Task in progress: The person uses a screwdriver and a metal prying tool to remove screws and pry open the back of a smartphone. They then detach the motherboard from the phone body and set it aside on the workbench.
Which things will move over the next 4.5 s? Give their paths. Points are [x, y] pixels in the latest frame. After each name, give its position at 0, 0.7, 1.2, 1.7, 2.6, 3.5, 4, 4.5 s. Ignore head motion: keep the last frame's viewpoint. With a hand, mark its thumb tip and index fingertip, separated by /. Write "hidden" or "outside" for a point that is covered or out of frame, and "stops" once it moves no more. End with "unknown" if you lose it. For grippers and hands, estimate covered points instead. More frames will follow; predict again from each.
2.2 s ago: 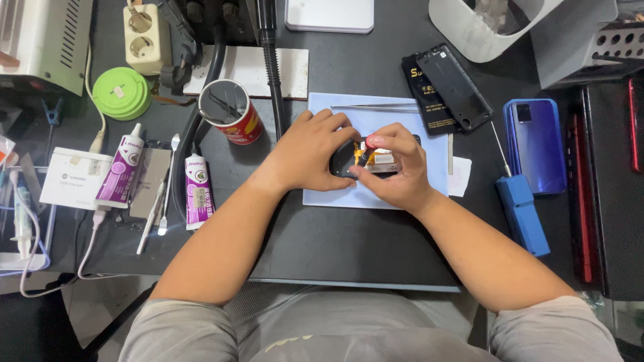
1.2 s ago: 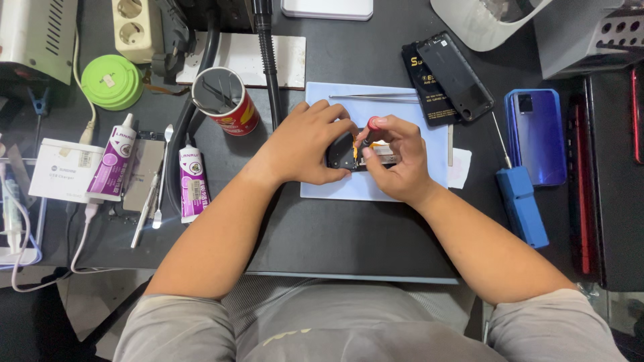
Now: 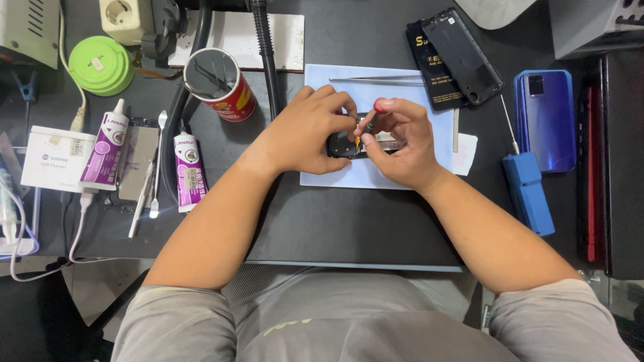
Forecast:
black smartphone with exposed battery: [374, 137] [379, 135] [377, 136] [377, 136] [392, 144] stops
precision screwdriver with red cap: [368, 123] [407, 104] [399, 102] [396, 106] [380, 122] [373, 126] [370, 126] [365, 125]
left hand: [344, 165]/[348, 139] [353, 156]/[352, 153] [365, 139]/[359, 129] [349, 166]/[346, 113] [346, 170]/[344, 121] stops
right hand: [365, 138]/[382, 107] [397, 113]/[438, 82] [385, 106]/[426, 82] [383, 110]/[427, 86] [371, 126]/[403, 104] [365, 135]/[385, 112] [363, 136]/[379, 114] [361, 140]/[373, 116]

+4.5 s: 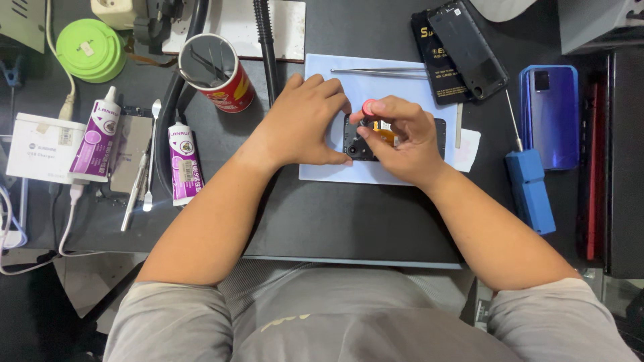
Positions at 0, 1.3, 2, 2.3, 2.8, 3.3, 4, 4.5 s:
precision screwdriver with red cap: [366, 119] [368, 124] [369, 122] [370, 122] [370, 122] [373, 117] [373, 118] [414, 92]
left hand: [346, 164]/[343, 114] [345, 165]/[343, 115] [344, 166]/[341, 116] [344, 166]/[341, 115] [344, 166]/[341, 115] [344, 165]/[342, 115] [349, 161]/[350, 119] [353, 145]/[350, 140]
right hand: [362, 133]/[374, 109] [365, 133]/[376, 115] [370, 134]/[381, 114] [368, 130]/[384, 112] [370, 128]/[386, 103] [372, 125]/[386, 101] [364, 133]/[387, 107] [400, 98]/[448, 70]

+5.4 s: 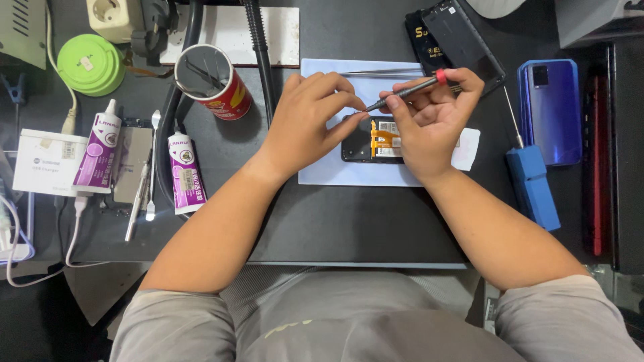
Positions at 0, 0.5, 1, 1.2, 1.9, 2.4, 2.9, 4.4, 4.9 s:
precision screwdriver with red cap: [406, 93] [384, 108] [427, 87] [425, 88] [411, 93] [413, 92] [379, 111] [362, 114] [359, 113]
left hand: [363, 119]/[358, 109] [355, 174]/[346, 115] [367, 145]/[367, 135] [369, 140]/[363, 137] [366, 117]/[359, 112] [369, 135]/[362, 103] [347, 173]/[345, 121] stops
right hand: [393, 98]/[438, 76] [373, 119]/[411, 97] [428, 72]/[475, 57] [425, 73]/[473, 56] [400, 90]/[448, 74] [409, 86]/[456, 70] [365, 118]/[401, 96] [357, 123]/[373, 101] [345, 125]/[366, 101]

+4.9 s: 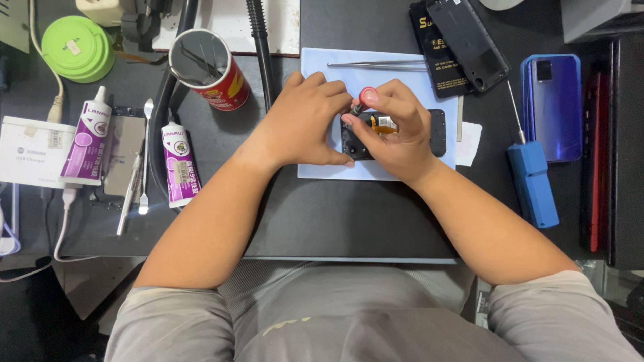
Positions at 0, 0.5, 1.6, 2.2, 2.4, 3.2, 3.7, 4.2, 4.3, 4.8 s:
right hand: [345, 118]/[368, 93] [348, 121]/[364, 99] [349, 126]/[374, 99] [350, 118]/[371, 95] [348, 126]/[370, 100] [354, 121]/[366, 104] [365, 113]/[378, 93] [360, 115]/[380, 89] [363, 111]/[379, 84] [358, 113]/[378, 82]

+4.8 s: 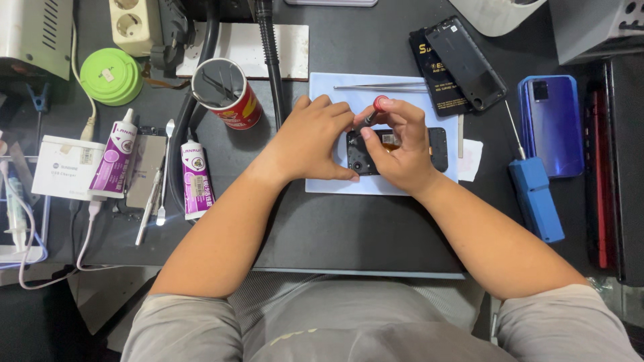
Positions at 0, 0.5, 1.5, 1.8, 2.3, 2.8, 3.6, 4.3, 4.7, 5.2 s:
black smartphone with exposed battery: [396, 152] [396, 151] [396, 151] [396, 151] [396, 151] [396, 151] [393, 151] [388, 87] [351, 77] [358, 86]
precision screwdriver with red cap: [370, 117] [399, 101] [412, 94] [402, 104] [388, 110] [394, 108] [385, 113] [391, 113] stops
long metal tweezers: [381, 86] [381, 86] [381, 86] [381, 86] [381, 86] [381, 86] [381, 86] [381, 86] [381, 86] [395, 87]
left hand: [353, 181]/[350, 130] [350, 150]/[347, 140] [352, 105]/[346, 104] [357, 110]/[350, 107] [355, 112]/[349, 94] [357, 110]/[351, 100] [354, 179]/[363, 130] [378, 127]/[354, 69] [352, 106]/[341, 71] [340, 92]/[348, 78]
right hand: [364, 131]/[381, 103] [388, 110]/[429, 80] [401, 93]/[453, 67] [388, 102]/[414, 89] [382, 117]/[401, 114] [384, 113]/[391, 103] [373, 134]/[379, 106] [373, 119]/[404, 57] [413, 92]/[419, 60] [412, 92]/[415, 80]

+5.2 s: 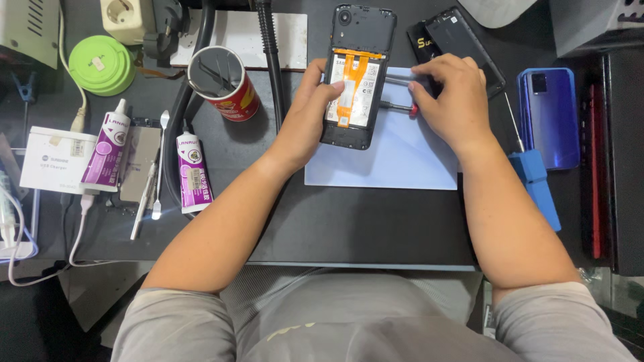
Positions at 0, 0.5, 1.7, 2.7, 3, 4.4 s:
black smartphone with exposed battery: [357, 77] [355, 79] [347, 106] [356, 115] [357, 115] [353, 124]
long metal tweezers: [394, 78] [404, 64] [473, 94] [465, 119] [465, 119] [454, 92]
left hand: [339, 84]/[346, 70] [340, 84]/[346, 72] [358, 100]/[348, 70] [374, 110]/[359, 75] [374, 111]/[360, 77] [374, 114]/[363, 81]
right hand: [410, 85]/[413, 72] [419, 73]/[411, 62] [422, 87]/[421, 81] [412, 103]/[416, 95] [411, 103]/[415, 96] [421, 93]/[420, 84]

